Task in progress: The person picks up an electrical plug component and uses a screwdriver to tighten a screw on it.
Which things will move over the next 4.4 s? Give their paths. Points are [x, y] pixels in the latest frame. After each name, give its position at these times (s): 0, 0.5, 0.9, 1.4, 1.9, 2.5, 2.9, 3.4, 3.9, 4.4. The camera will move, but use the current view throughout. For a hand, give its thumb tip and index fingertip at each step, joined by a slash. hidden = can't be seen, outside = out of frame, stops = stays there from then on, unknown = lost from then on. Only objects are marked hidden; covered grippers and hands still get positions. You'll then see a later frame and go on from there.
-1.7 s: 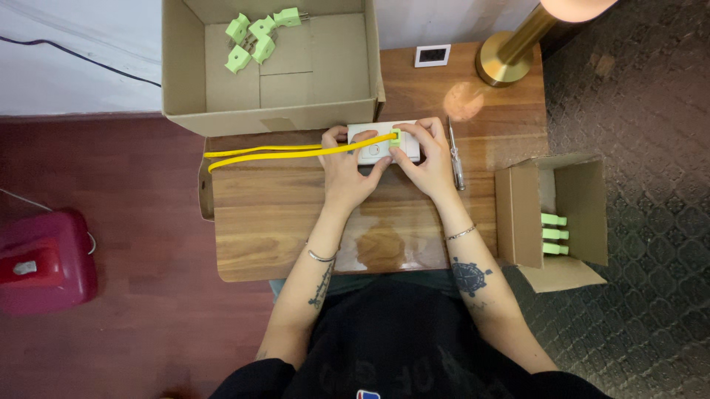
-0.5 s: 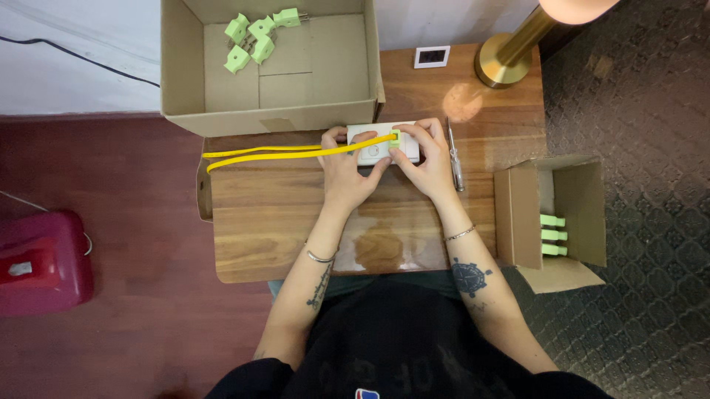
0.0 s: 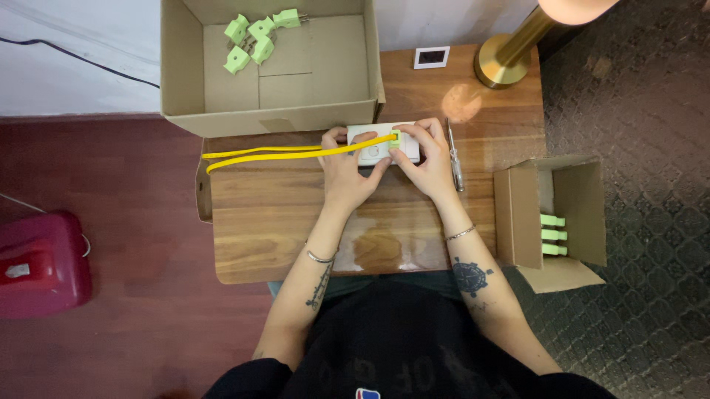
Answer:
left hand: [390, 160]/[374, 136] [391, 161]/[375, 135] [391, 161]/[375, 136] [390, 160]/[378, 136] [373, 145]/[366, 127] [376, 147]/[357, 130] [379, 148]/[358, 129] [387, 154]/[366, 130] [392, 160]/[373, 130] [393, 161]/[374, 129]

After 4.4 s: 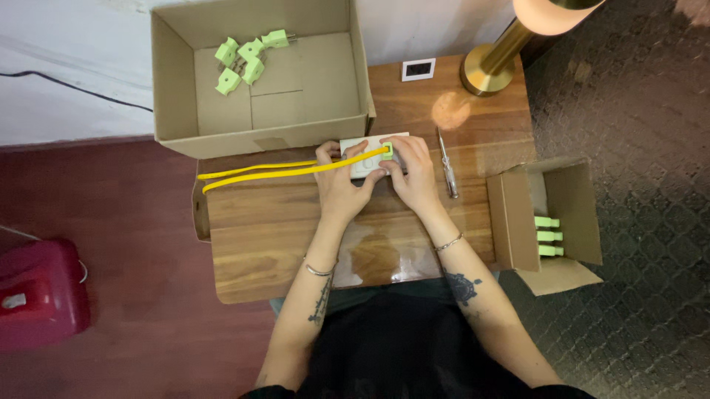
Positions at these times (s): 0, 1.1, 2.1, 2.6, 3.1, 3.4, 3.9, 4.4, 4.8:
green plug with yellow cable: [387, 151] [396, 155] [395, 198] stops
clear-handled screwdriver: [446, 164] [446, 164] [446, 164] [447, 164] [446, 167] [445, 182] [415, 191] [411, 189] [403, 189]
left hand: [386, 174]/[366, 144] [382, 174]/[366, 149] [393, 208]/[390, 195] stops
right hand: [380, 160]/[384, 142] [390, 160]/[394, 142] [417, 203]/[418, 190] [440, 179]/[457, 177] [445, 180]/[459, 177] [436, 182]/[451, 174] [404, 193]/[413, 183] [401, 189]/[411, 181] [394, 190]/[395, 183]

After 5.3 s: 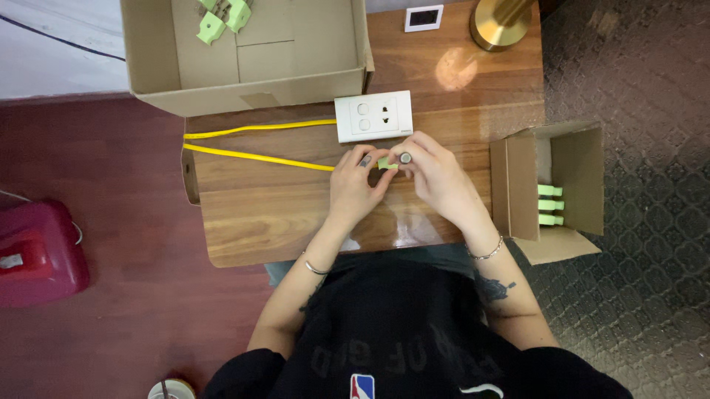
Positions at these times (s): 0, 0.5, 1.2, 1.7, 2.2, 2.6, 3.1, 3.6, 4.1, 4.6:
right hand: [401, 159]/[394, 161] [392, 154]/[408, 141] [415, 160]/[389, 137] [403, 163]/[402, 153] [379, 168]/[393, 152] [405, 148]/[384, 142] [393, 163]/[394, 136] [396, 156]/[386, 148] [388, 166]/[402, 154] [400, 154]/[386, 145]

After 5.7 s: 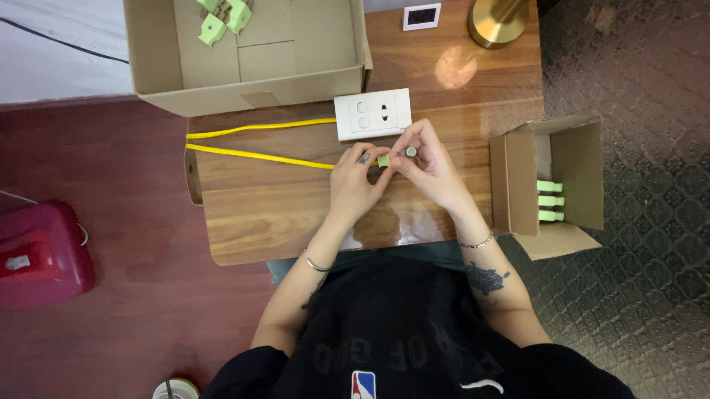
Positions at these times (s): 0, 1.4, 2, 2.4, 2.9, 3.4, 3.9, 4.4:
clear-handled screwdriver: [405, 154] [399, 144] [401, 146] [418, 149] [453, 114] [446, 112] stops
right hand: [391, 158]/[398, 142] [408, 142]/[387, 133] [396, 151]/[394, 138] [411, 150]/[416, 137] [456, 126]/[465, 130] [447, 133]/[446, 128] [416, 154]/[409, 148] [422, 150]/[415, 145]

